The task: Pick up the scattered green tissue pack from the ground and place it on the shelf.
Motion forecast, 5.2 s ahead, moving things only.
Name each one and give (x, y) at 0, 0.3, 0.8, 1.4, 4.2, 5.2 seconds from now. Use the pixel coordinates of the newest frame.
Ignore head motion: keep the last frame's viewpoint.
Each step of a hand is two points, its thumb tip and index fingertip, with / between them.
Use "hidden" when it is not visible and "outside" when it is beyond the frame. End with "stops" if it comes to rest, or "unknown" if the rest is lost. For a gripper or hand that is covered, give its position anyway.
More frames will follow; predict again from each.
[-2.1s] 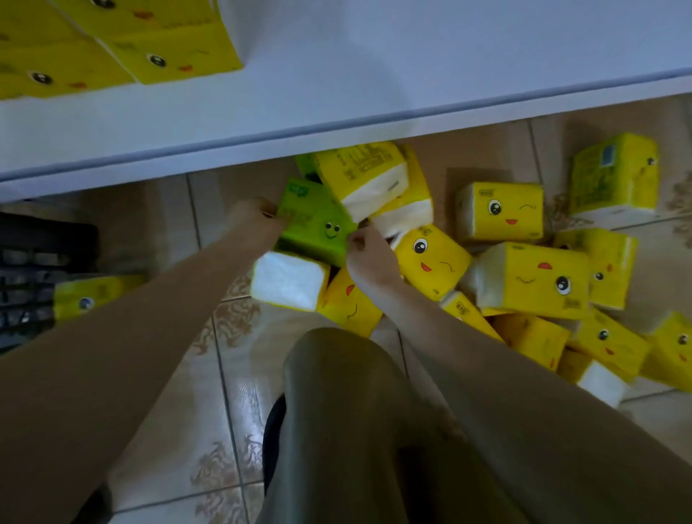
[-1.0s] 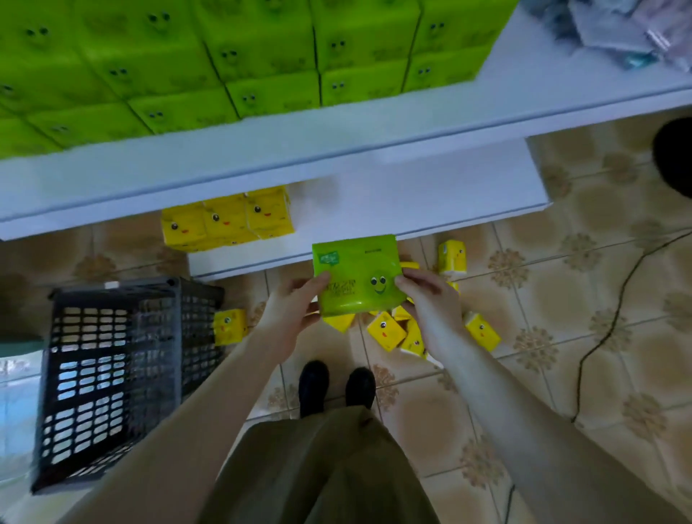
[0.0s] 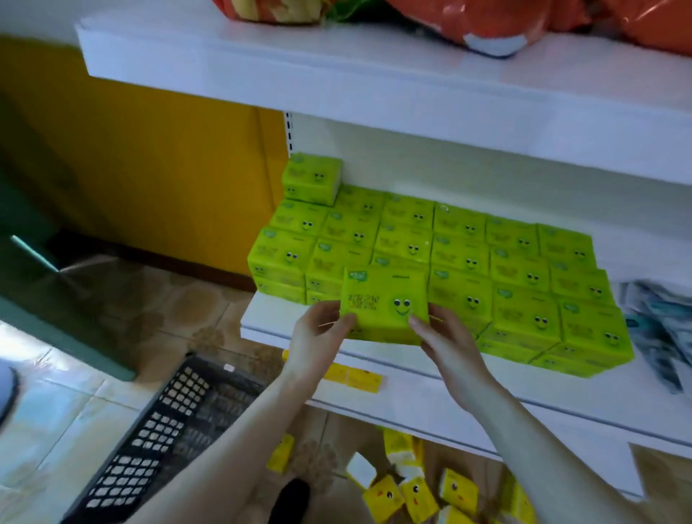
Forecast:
green tissue pack: (384, 305) (367, 223) (363, 193) stops
green tissue pack: hidden hidden hidden hidden (385, 426) (339, 451)
left hand: (349, 315)/(344, 305) (342, 223)/(335, 221) (342, 193)/(345, 195) (343, 199)/(352, 200) (374, 420)/(375, 417) (325, 450)/(319, 451)
right hand: (407, 318)/(412, 305) (389, 221)/(401, 220) (385, 199)/(388, 204) (397, 218)/(398, 211) (396, 433)/(395, 433) (348, 446)/(352, 450)

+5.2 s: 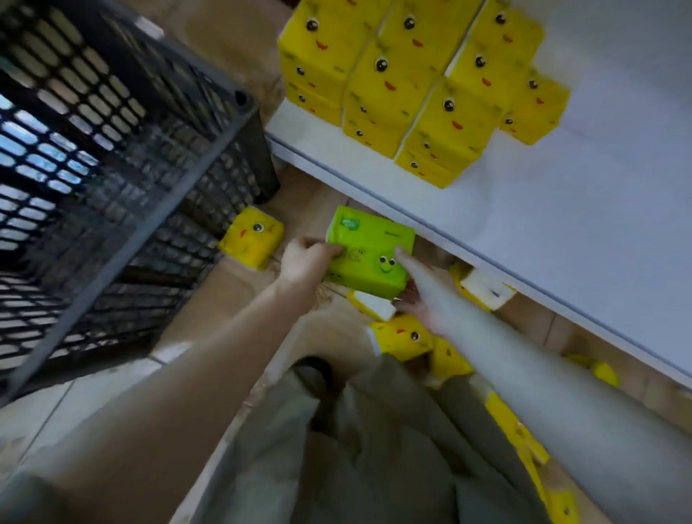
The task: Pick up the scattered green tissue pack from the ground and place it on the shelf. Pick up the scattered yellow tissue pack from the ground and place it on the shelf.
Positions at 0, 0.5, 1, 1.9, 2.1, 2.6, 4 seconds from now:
green tissue pack: (369, 253) (417, 77) hidden hidden hidden hidden hidden
left hand: (340, 245)/(328, 243) (144, 54)/(165, 5) unknown
right hand: (389, 249)/(392, 260) (573, 91)/(519, 126) unknown

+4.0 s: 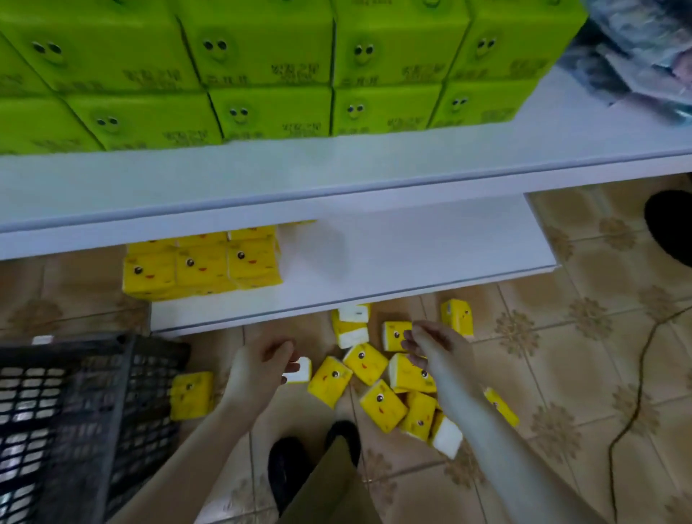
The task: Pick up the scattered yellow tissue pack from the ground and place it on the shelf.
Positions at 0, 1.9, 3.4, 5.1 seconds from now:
yellow tissue pack: (191, 395) (208, 394) (322, 277) (294, 205)
left hand: (286, 344)/(298, 345) (186, 405)/(179, 409) (305, 275)/(292, 279) (315, 238)/(320, 235)
right hand: (413, 328)/(410, 326) (201, 378)/(207, 373) (329, 272)/(336, 281) (323, 226)/(319, 230)

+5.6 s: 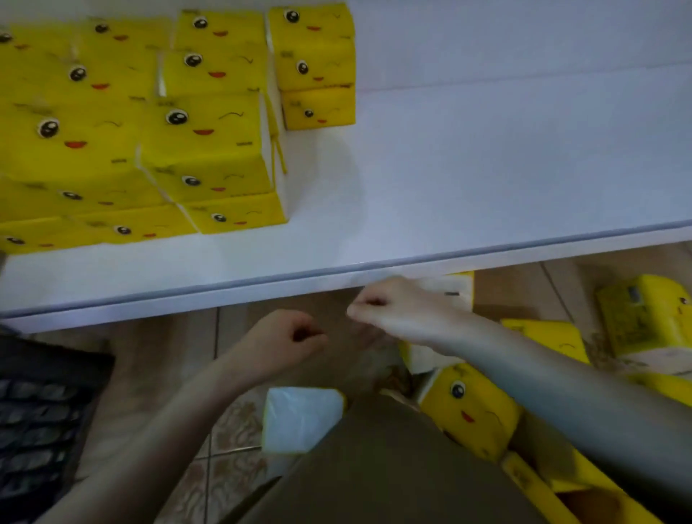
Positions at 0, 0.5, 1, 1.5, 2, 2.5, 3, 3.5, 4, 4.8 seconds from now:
yellow tissue pack: (303, 419) (313, 380) (441, 312) (451, 222) (382, 208) (390, 199) (364, 192) (336, 125) (322, 119) (332, 127)
left hand: (334, 338)/(323, 346) (321, 368)/(312, 369) (430, 295)/(439, 270) (388, 215)/(402, 222) (333, 195)/(338, 216) (355, 158)/(338, 141) (357, 230)/(341, 215) (337, 141)/(296, 112) (335, 158)/(328, 145) (422, 311)/(421, 291)
right hand: (345, 308)/(347, 326) (333, 331)/(345, 351) (473, 246)/(479, 259) (513, 197)/(467, 223) (434, 199)/(432, 203) (415, 179)/(431, 173) (398, 168)/(407, 157) (367, 139)/(377, 131) (353, 133)/(369, 129) (463, 289)/(454, 282)

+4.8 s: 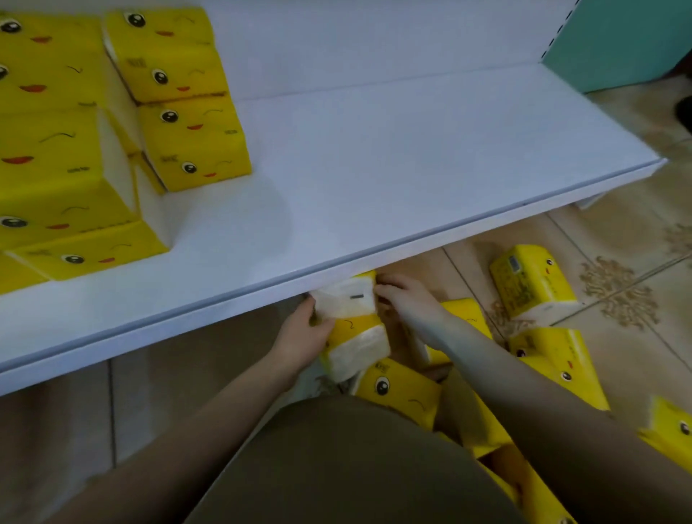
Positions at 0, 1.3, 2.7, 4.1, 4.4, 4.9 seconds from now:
yellow tissue pack: (345, 297) (343, 237) (177, 96) stops
yellow tissue pack: (355, 346) (355, 346) (355, 346) (350, 326) (387, 324) (385, 262)
left hand: (334, 317)/(333, 297) (285, 214)/(316, 225) (179, 135)/(162, 120) (335, 332)/(329, 335) (380, 308)/(369, 308) (365, 221)/(332, 224)
right hand: (372, 287)/(363, 282) (391, 220)/(385, 229) (222, 81)/(218, 87) (367, 305)/(360, 314) (404, 298)/(407, 306) (416, 259)/(399, 239)

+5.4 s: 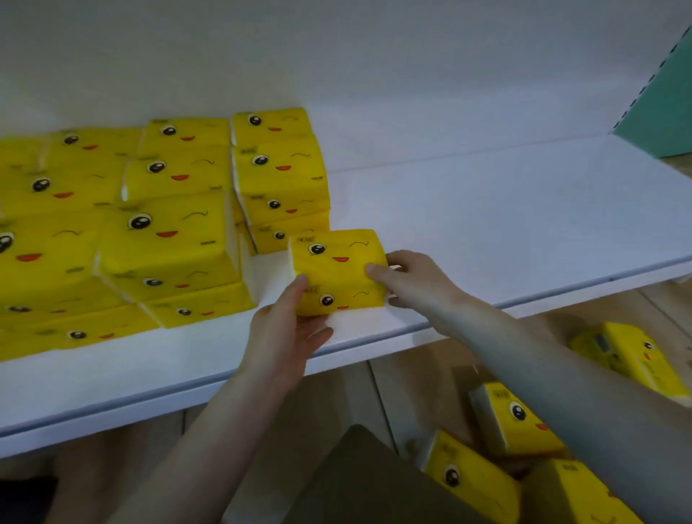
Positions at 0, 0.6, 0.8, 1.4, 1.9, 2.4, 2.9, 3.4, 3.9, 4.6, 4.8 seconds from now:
yellow tissue pack: (337, 271) (290, 254) (290, 252) (305, 272) stops
yellow tissue pack: (517, 420) (517, 420) (517, 420) (517, 420) (529, 417) (531, 374) (451, 292) (301, 229) (284, 226) (278, 227) (278, 227)
left hand: (306, 274)/(308, 283) (271, 280)/(284, 278) (271, 278)/(285, 278) (415, 319)/(431, 328) (497, 394)/(496, 404) (519, 354)/(495, 341) (416, 272)/(398, 270) (294, 257)/(249, 198) (276, 276)/(277, 266) (412, 393)/(411, 410) (445, 448)/(426, 449)
right hand: (366, 262)/(369, 263) (333, 242)/(326, 246) (330, 242)/(319, 250) (442, 260)/(429, 269) (556, 368)/(565, 378) (576, 352)/(564, 360) (506, 276)/(481, 281) (335, 211)/(332, 219) (331, 199)/(314, 213) (445, 356)/(441, 368) (476, 433)/(495, 459)

